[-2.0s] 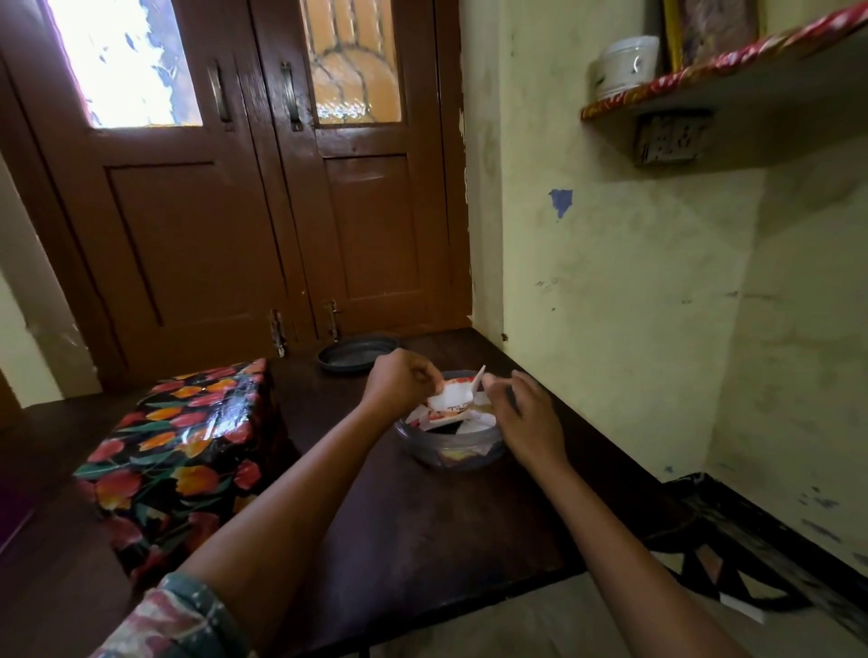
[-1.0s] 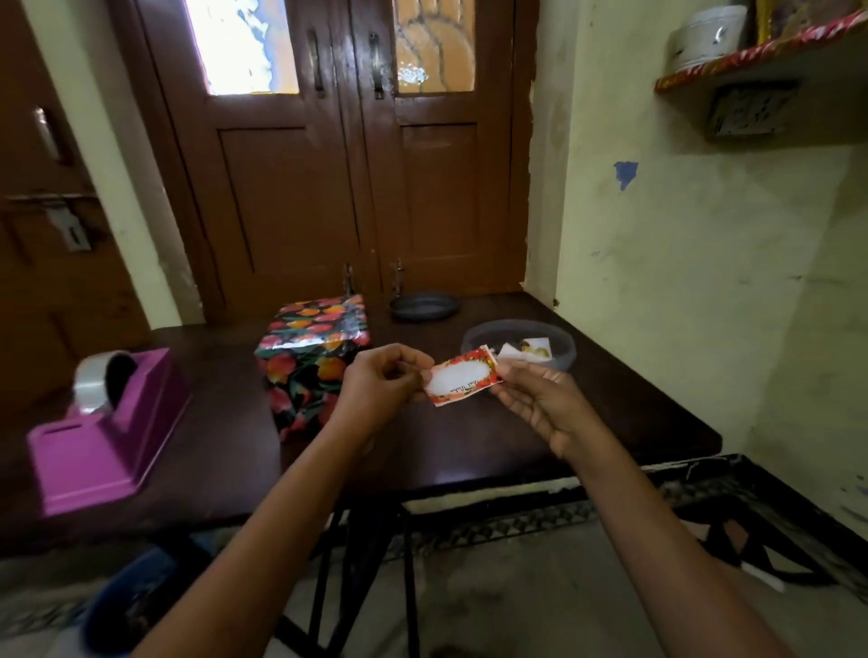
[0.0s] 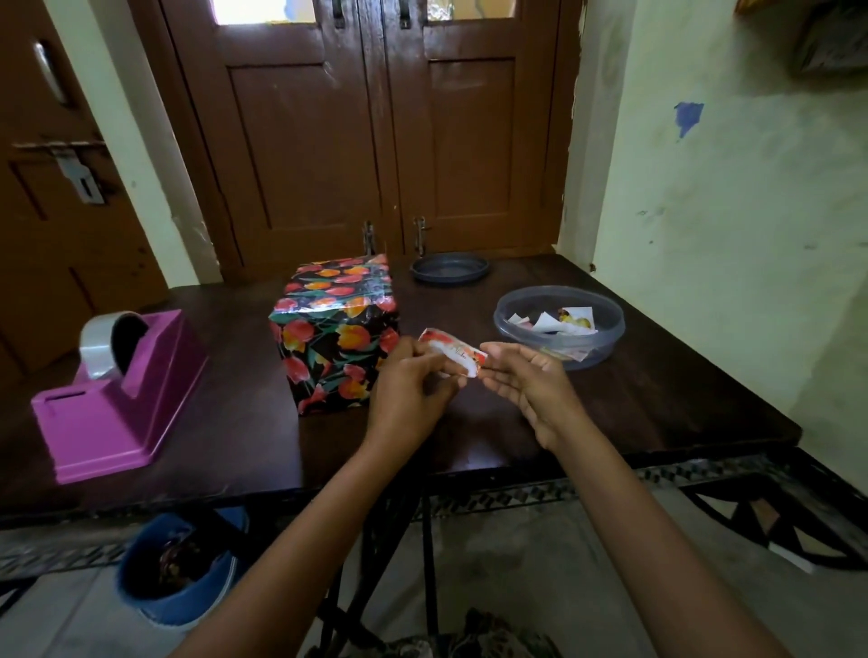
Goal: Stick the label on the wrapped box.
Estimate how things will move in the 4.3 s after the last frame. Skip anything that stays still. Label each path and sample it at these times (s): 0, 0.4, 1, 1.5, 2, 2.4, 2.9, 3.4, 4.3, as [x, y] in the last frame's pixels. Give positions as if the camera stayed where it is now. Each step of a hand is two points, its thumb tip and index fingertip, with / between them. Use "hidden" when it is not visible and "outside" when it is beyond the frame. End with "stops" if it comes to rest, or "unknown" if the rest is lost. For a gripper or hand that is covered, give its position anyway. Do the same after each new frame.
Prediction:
red-bordered white label: [453, 353] [453, 392] [450, 399] [453, 401] [457, 391] [458, 353] [398, 288] [359, 248] [340, 249]
white backing paper: hidden hidden hidden hidden [468, 369] [513, 363] [491, 401] stops
left hand: [458, 374]/[462, 366] [459, 374]/[467, 356] [451, 371]/[464, 368] [456, 372]/[468, 375] [441, 374]/[451, 380] [424, 347]/[437, 355] [383, 272]/[385, 287] [333, 236]/[334, 239] [311, 249]/[307, 252]
right hand: [491, 348]/[481, 344] [467, 373]/[464, 349] [457, 389]/[454, 358] [463, 367]/[459, 362] [481, 368]/[475, 360] [539, 361]/[534, 369] [507, 335]/[517, 356] [380, 252]/[370, 251] [361, 245]/[366, 243]

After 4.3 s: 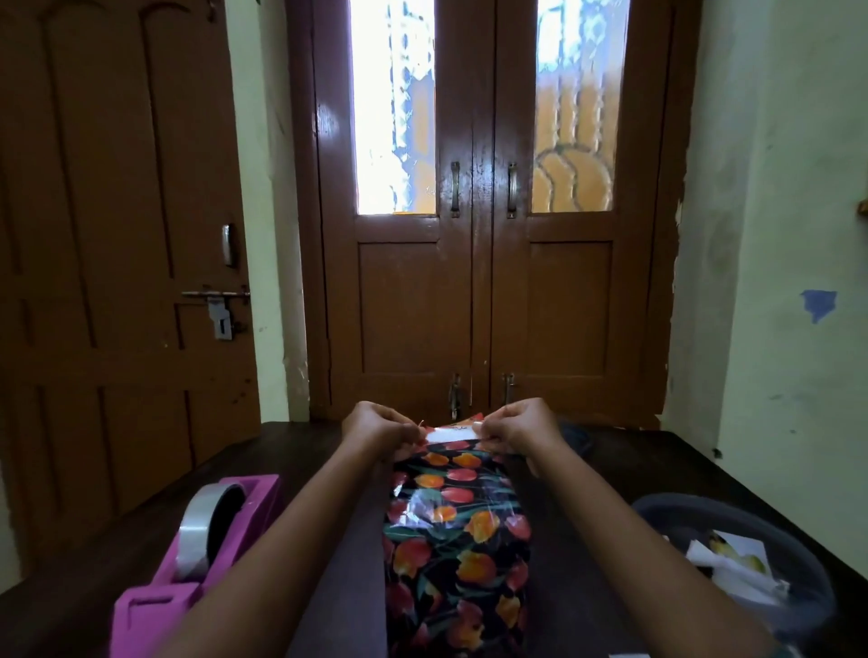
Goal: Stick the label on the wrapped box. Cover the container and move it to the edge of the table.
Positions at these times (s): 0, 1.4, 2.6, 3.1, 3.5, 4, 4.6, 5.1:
red-bordered white label: [452, 433] [439, 450] [449, 454] [452, 452] [449, 456] [450, 448] stops
tulip-print wrapped box: [456, 543] [456, 543] [456, 543] [456, 543] [456, 543] [456, 543] [429, 545] [427, 524]
left hand: [421, 429]/[417, 432] [418, 445]/[398, 453] [427, 437]/[410, 442] [414, 424]/[404, 448] [425, 451]/[403, 438] [409, 444]/[406, 456] [411, 472]/[382, 469] [573, 418]/[562, 421]
right hand: [474, 429]/[479, 428] [416, 424]/[480, 431] [466, 438]/[503, 431] [489, 417]/[489, 448] [468, 458]/[479, 461] [510, 450]/[492, 463] [484, 455]/[495, 452] [662, 462]/[657, 450]

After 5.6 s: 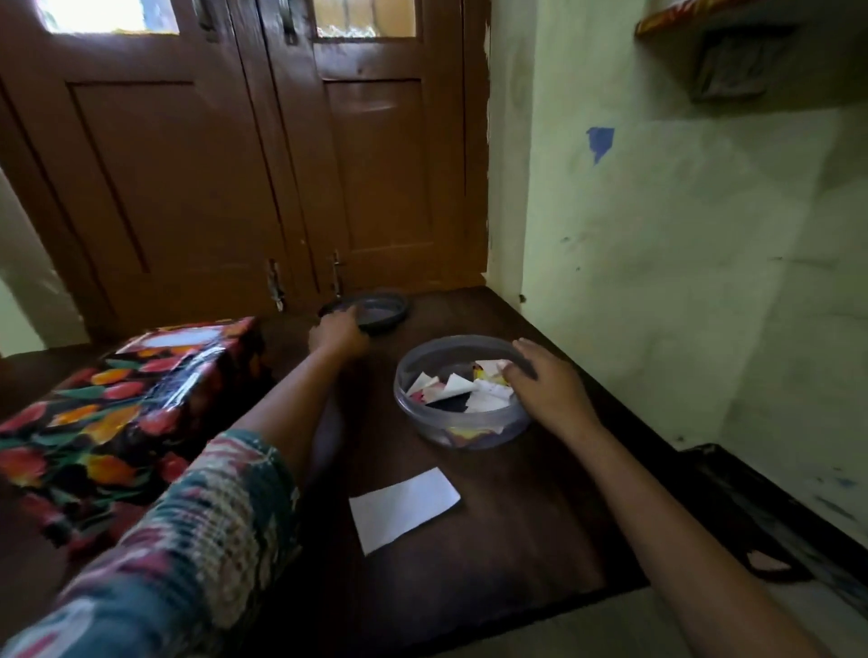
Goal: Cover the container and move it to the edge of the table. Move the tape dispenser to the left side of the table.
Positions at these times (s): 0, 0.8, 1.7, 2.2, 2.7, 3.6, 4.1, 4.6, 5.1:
round translucent plastic container: [464, 392] [465, 391] [466, 401] [464, 402] [462, 404] [455, 325] [457, 304] stops
round dark grey lid: [369, 312] [370, 269] [468, 362] [466, 367] [461, 369] [454, 299] [457, 283] stops
left hand: [364, 335]/[359, 306] [329, 225]/[328, 231] [422, 357]/[398, 357] [424, 369]/[409, 384] [415, 332]/[408, 313] [437, 323]/[433, 292] [436, 306]/[434, 278] [437, 295]/[427, 267] [340, 370]/[325, 310]
right hand: [501, 359]/[512, 335] [504, 349]/[521, 332] [519, 358]/[532, 363] [515, 367]/[534, 372] [505, 352]/[532, 317] [467, 318]/[477, 287] [463, 299]/[476, 273] [470, 289]/[486, 264] [421, 376]/[439, 326]

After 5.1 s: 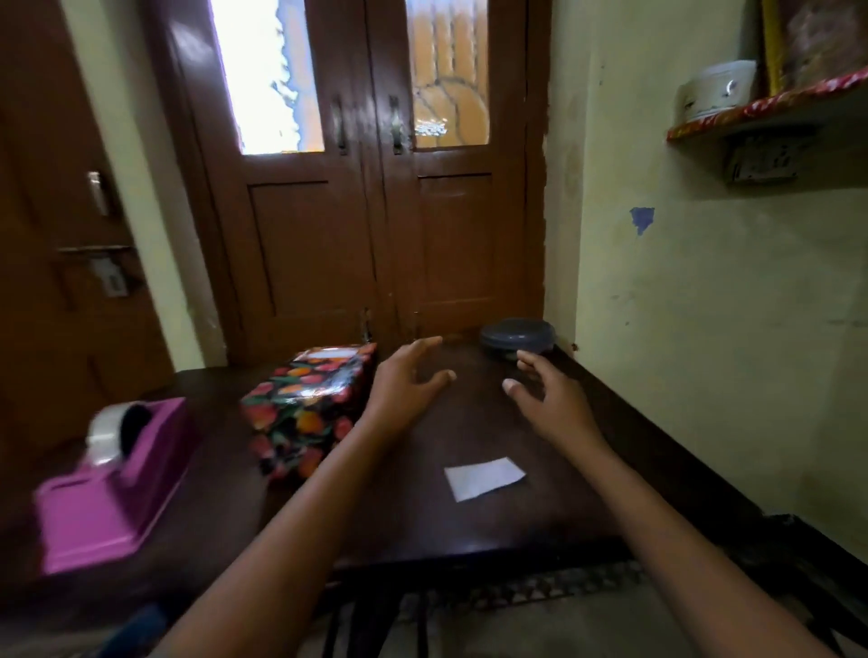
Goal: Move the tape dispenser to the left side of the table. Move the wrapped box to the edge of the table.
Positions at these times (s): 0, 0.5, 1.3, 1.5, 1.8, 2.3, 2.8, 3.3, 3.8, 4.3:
tulip-print wrapped box: [309, 407] [309, 407] [309, 407] [309, 407] [309, 407] [309, 407] [309, 407] [342, 408] [352, 401] [364, 392]
pink tape dispenser: [114, 482] [114, 482] [133, 440] [137, 423] [133, 406] [123, 401] [131, 398] stops
left hand: [452, 369]/[442, 333] [89, 431]/[63, 386] [136, 458]/[100, 455] [132, 437]/[105, 433] [120, 419]/[96, 420] [109, 430]/[88, 430] [106, 426]/[95, 410] [266, 372]/[254, 360] [305, 365]/[290, 353] [330, 343]/[315, 336]
right hand: [502, 379]/[513, 349] [165, 449]/[184, 402] [130, 426]/[153, 409] [126, 409]/[155, 395] [126, 395]/[155, 386] [118, 386]/[149, 382] [113, 369]/[131, 361] [333, 362]/[348, 342] [353, 357]/[375, 350] [366, 336]/[378, 332]

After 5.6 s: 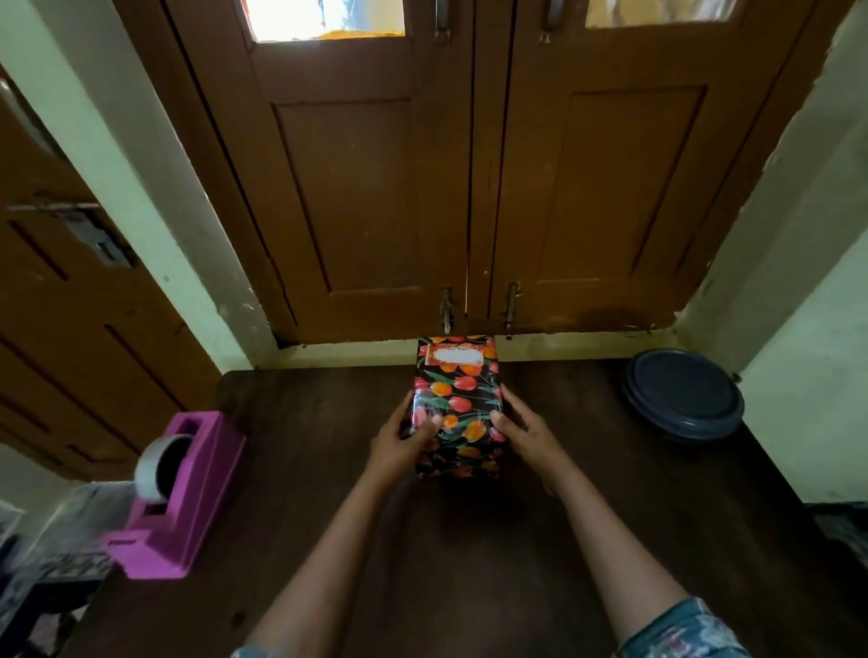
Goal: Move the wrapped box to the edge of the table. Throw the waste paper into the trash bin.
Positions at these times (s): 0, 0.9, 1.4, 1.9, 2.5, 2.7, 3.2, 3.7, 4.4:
white backing paper: outside outside outside outside [360, 590] [312, 568] [150, 630] outside outside
left hand: [441, 418]/[416, 388] [442, 492]/[437, 471] outside [595, 648]/[601, 646] [336, 593]/[349, 577] [292, 568]/[304, 553] [122, 639]/[136, 618] outside outside
right hand: [487, 412]/[498, 383] [573, 511]/[568, 481] outside outside/[671, 629] [426, 601]/[435, 535] [370, 577]/[383, 516] [219, 625]/[231, 557] outside outside

